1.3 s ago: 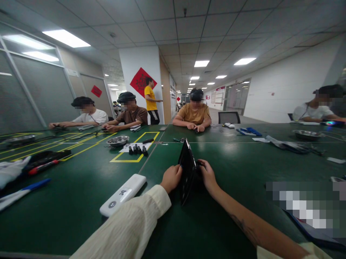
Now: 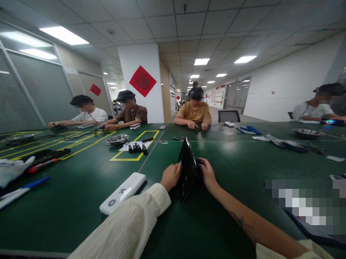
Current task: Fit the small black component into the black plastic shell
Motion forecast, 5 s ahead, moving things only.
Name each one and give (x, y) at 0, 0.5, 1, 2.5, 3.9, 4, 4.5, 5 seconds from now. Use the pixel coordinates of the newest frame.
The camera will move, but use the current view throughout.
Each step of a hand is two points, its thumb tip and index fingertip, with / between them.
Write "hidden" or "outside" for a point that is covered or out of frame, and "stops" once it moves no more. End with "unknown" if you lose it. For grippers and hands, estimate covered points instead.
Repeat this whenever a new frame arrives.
glossy black plastic shell: (188, 168) (188, 168) (187, 168) (187, 168) (187, 168) (186, 169) (183, 171) (183, 180)
left hand: (181, 164)/(182, 171) (181, 164)/(182, 171) (181, 165)/(182, 172) (182, 165)/(181, 168) (181, 165)/(182, 170) (181, 165)/(183, 170) (186, 169)/(188, 166) unknown
right hand: (200, 164)/(198, 159) (200, 164)/(198, 159) (201, 164)/(198, 159) (200, 164)/(198, 159) (200, 164)/(198, 159) (201, 163)/(199, 158) (197, 164)/(199, 155) (194, 167)/(193, 158)

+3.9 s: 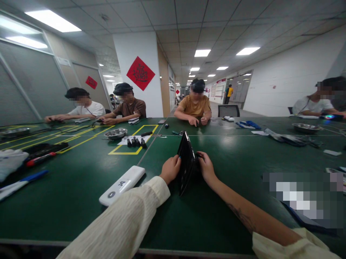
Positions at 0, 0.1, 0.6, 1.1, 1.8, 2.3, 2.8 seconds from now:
glossy black plastic shell: (186, 162) (185, 163) (182, 164) (182, 173) (180, 177) (184, 175) (182, 169)
small black hinge component: (197, 161) (196, 162) (196, 157) (195, 159) (185, 156) (186, 161) (186, 161)
left hand: (180, 158)/(181, 163) (180, 159)/(181, 163) (185, 162)/(187, 160) unknown
right hand: (199, 157)/(197, 153) (200, 157)/(197, 152) (196, 157)/(198, 148) (192, 161)/(192, 152) (181, 177)/(179, 166) (166, 199)/(162, 188) (162, 192)/(160, 188)

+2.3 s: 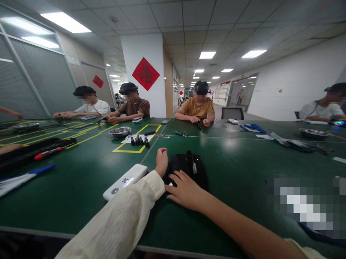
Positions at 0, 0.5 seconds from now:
right hand: (169, 198)/(165, 186) (164, 191)/(163, 186)

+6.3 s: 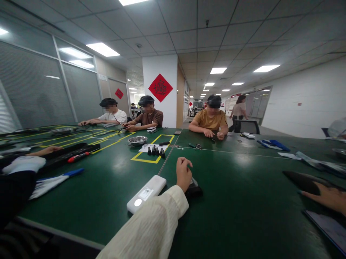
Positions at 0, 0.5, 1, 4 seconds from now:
glossy black plastic shell: hidden hidden (295, 170) (221, 190)

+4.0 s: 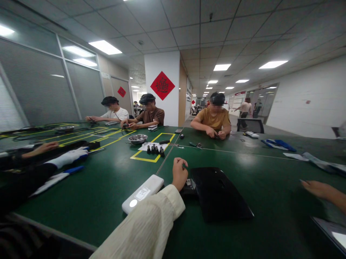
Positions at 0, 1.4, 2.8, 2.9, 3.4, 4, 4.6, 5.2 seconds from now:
glossy black plastic shell: (219, 192) (220, 193) (224, 197) stops
small black hinge component: (189, 189) (189, 189) (199, 184) (207, 179) (226, 171) (225, 177) (223, 178) (222, 175)
right hand: (297, 174)/(299, 188) (234, 178)/(228, 173) (202, 177)/(197, 168) (210, 169)/(206, 159) (227, 161)/(220, 155) (226, 169)/(216, 162) (220, 169)/(212, 165) (220, 169)/(215, 165)

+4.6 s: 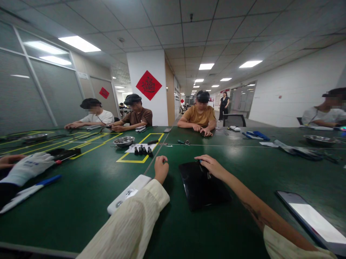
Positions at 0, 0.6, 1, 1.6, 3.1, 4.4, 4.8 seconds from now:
glossy black plastic shell: (203, 186) (203, 186) (203, 186) (203, 186) (201, 189) (197, 176) (197, 175)
small black hinge component: (205, 170) (204, 168) (203, 166) (203, 167) (198, 165) (208, 174) (208, 175)
left hand: (164, 165)/(167, 163) (165, 166)/(169, 163) (165, 166)/(169, 163) (166, 165)/(169, 163) (186, 164)/(189, 171) (191, 171)/(191, 176) (192, 171)/(193, 175)

